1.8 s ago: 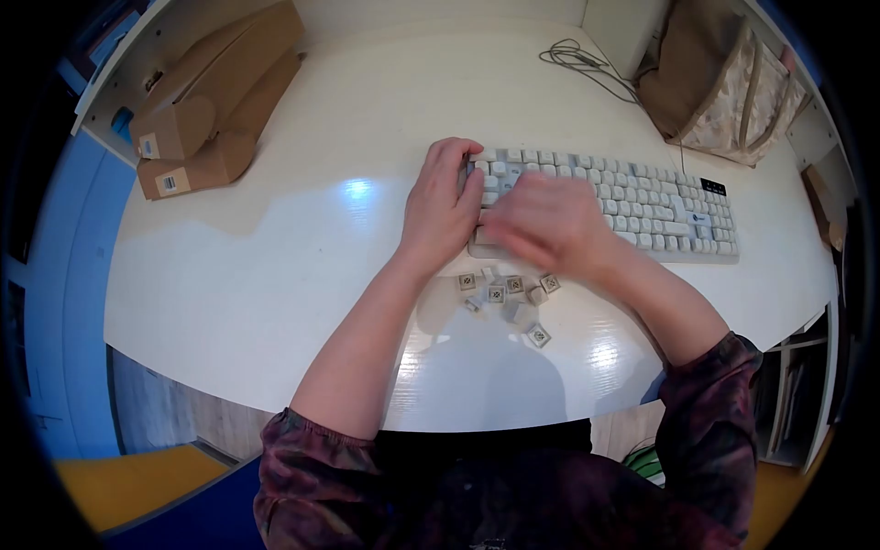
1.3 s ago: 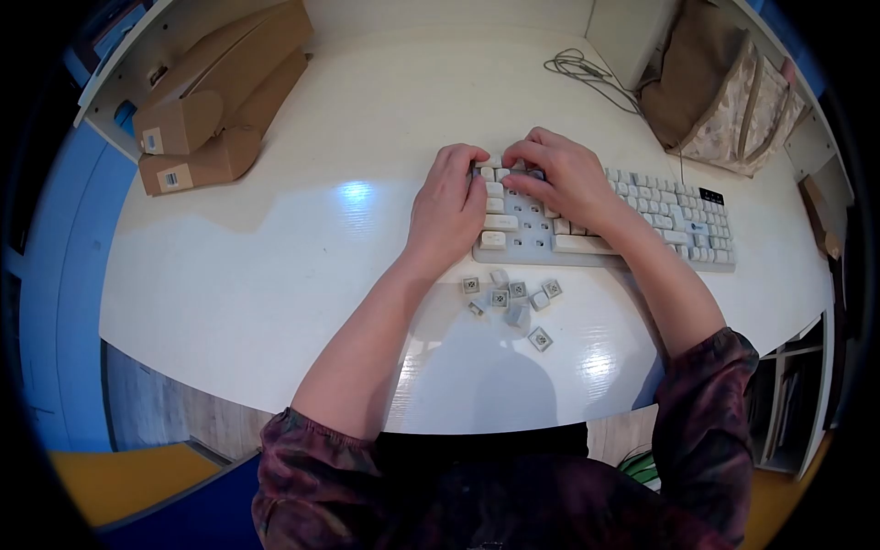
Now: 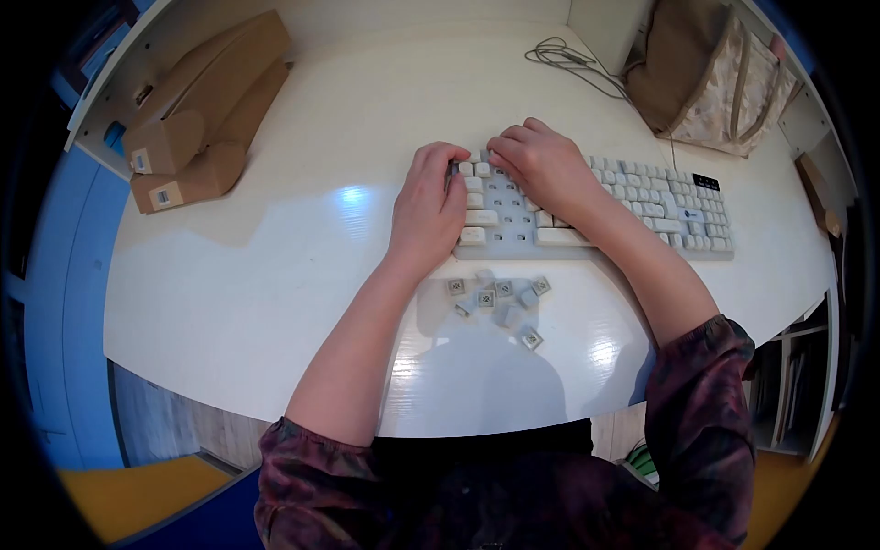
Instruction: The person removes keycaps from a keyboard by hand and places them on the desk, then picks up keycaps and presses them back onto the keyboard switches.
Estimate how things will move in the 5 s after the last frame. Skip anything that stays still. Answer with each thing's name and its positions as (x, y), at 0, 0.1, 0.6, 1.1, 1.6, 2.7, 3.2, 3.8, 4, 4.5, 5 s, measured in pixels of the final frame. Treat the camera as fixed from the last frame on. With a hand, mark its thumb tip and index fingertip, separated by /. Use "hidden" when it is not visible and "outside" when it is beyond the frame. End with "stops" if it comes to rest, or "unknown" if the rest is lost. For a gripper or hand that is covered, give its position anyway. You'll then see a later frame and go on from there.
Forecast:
white keycap: (492, 154) (493, 153) (494, 154) (497, 154) (500, 154) (474, 264) (475, 273) stops
left hand: (456, 179)/(463, 157) (457, 179)/(463, 157) (465, 183)/(465, 159) (465, 181)/(465, 160) (468, 183)/(466, 162) stops
right hand: (494, 163)/(495, 153) (493, 163)/(492, 149) (492, 161)/(491, 153) (491, 158)/(501, 156) (490, 161)/(486, 155) (484, 279)/(475, 259) (498, 180)/(494, 168) (504, 166)/(511, 149) (513, 158)/(517, 156) (513, 165)/(524, 156) (515, 160)/(526, 152)

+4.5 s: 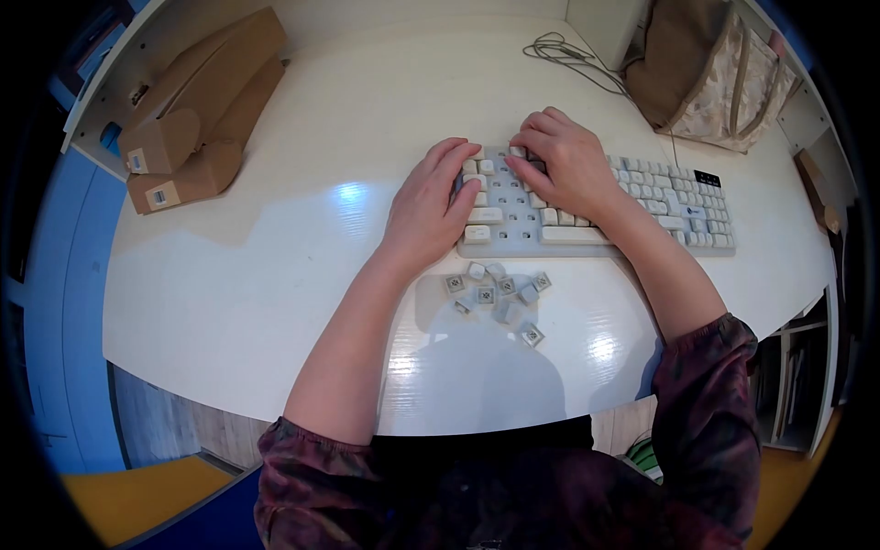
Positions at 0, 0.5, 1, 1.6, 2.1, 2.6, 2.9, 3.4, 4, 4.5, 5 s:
white keycap: (517, 151) (525, 152) (491, 221) (485, 264) stops
left hand: (473, 182)/(472, 149) (473, 182)/(476, 152) (469, 175)/(470, 152) (469, 172)/(471, 152) (468, 173)/(470, 152) (467, 173)/(472, 152) (482, 182)/(474, 151) (501, 211)/(474, 149) (490, 224)/(472, 144) stops
right hand: (514, 160)/(524, 152) (515, 156)/(526, 148) (493, 235)/(487, 219) (533, 135)/(529, 130) (513, 174)/(519, 143) (513, 166)/(520, 145) (511, 168)/(520, 145) (514, 168)/(517, 144) (511, 169)/(517, 144) (488, 167)/(489, 142) (492, 169)/(494, 150)

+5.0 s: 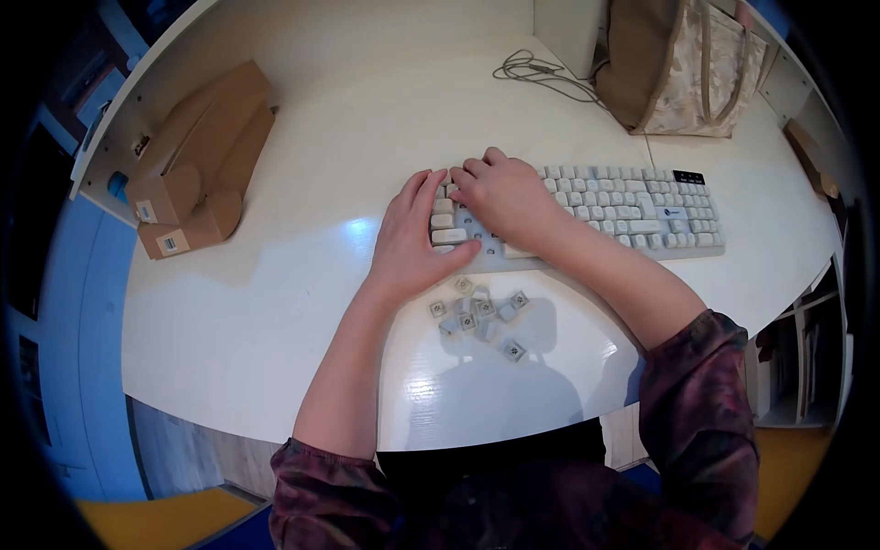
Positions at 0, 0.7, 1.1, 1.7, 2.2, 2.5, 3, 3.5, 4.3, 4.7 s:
white keycap: (452, 190) (445, 193) (417, 269) (408, 289) stops
left hand: (467, 247)/(438, 173) (461, 243)/(432, 168) (404, 184)/(408, 159) (427, 211)/(427, 177) (468, 236)/(420, 163) (466, 232)/(423, 168) (463, 233)/(428, 168) (463, 232)/(421, 163) unknown
right hand: (463, 199)/(464, 181) (463, 198)/(453, 184) (435, 266)/(423, 257) (461, 192)/(458, 179) (429, 206)/(448, 179) (431, 204)/(444, 184) (428, 202)/(440, 181) (427, 205)/(445, 184) (432, 208)/(445, 188) (448, 185)/(452, 180)

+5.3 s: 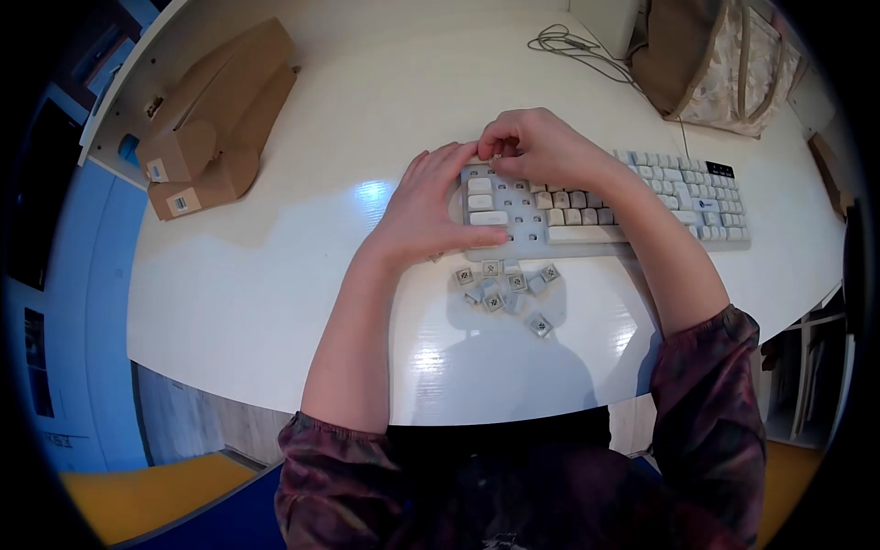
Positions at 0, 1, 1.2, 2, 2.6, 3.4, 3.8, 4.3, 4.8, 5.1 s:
left hand: (499, 231)/(474, 147) (476, 171)/(453, 137) (479, 173)/(456, 139) (505, 159)/(488, 116) (518, 166)/(530, 135) (520, 168)/(533, 136) (521, 167)/(533, 141) (518, 166)/(532, 137) (520, 165)/(521, 150) (520, 169)/(513, 151)
right hand: (500, 167)/(490, 156) (572, 194)/(567, 161) (552, 224)/(549, 182) (534, 260)/(532, 247) (533, 253)/(531, 241) (531, 251)/(529, 240) stops

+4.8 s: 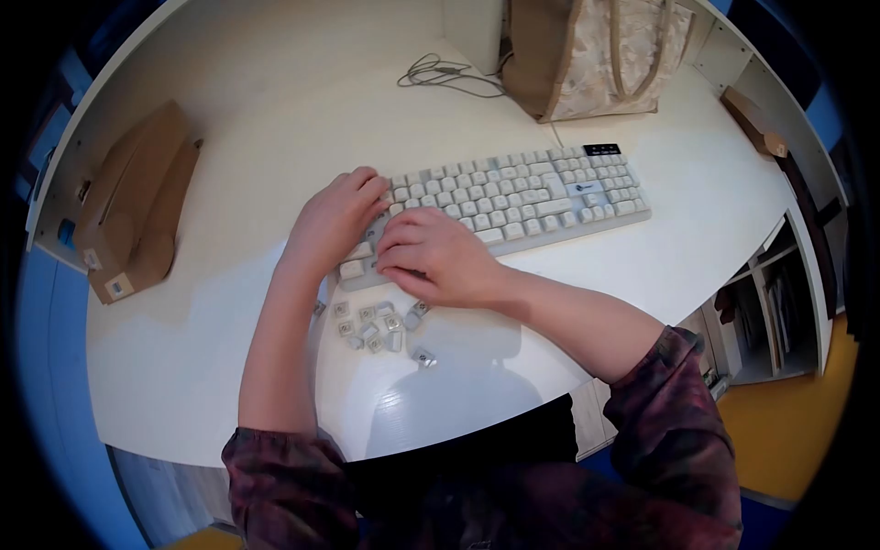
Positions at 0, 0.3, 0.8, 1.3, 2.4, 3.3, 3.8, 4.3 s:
white keycap: hidden hidden hidden hidden (413, 217) (408, 293) stops
left hand: (380, 204)/(379, 190) (381, 207)/(374, 192) (402, 234)/(391, 182) (397, 223)/(398, 185) (373, 203)/(382, 182) stops
right hand: (394, 276)/(388, 271) (392, 276)/(388, 269) (420, 232)/(410, 209) (418, 231)/(410, 204) (408, 226)/(411, 215) (384, 244)/(377, 240) (398, 181)/(394, 174) (399, 179)/(395, 171)

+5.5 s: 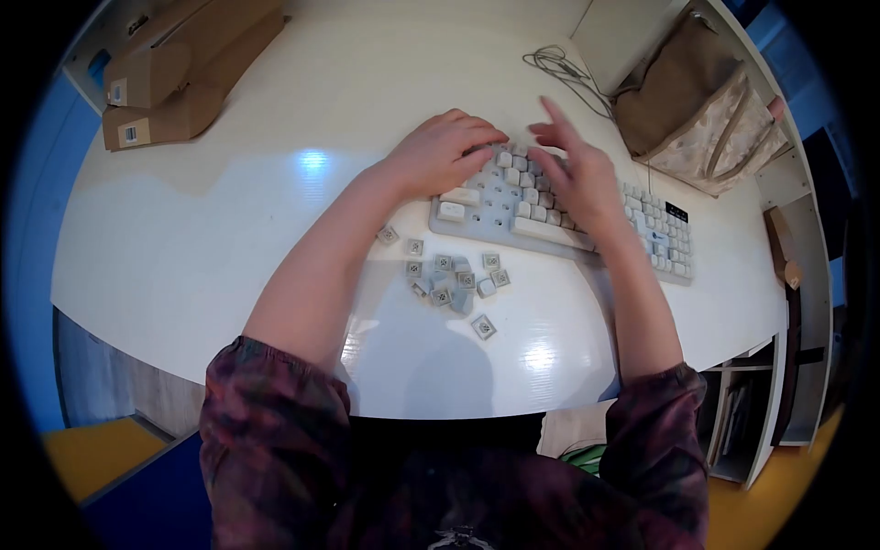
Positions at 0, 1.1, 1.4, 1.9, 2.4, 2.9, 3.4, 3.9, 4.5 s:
white keycap: (520, 150) (520, 150) (520, 150) (523, 149) (514, 149) (533, 132) (602, 177) (612, 191) (608, 192)
left hand: (487, 158)/(501, 142) (488, 153)/(502, 138) (489, 155)/(506, 138) (493, 158)/(525, 149) (512, 152)/(524, 141) (528, 136)/(555, 105) (598, 178)/(657, 150) (609, 192)/(672, 171) (604, 194)/(651, 180)

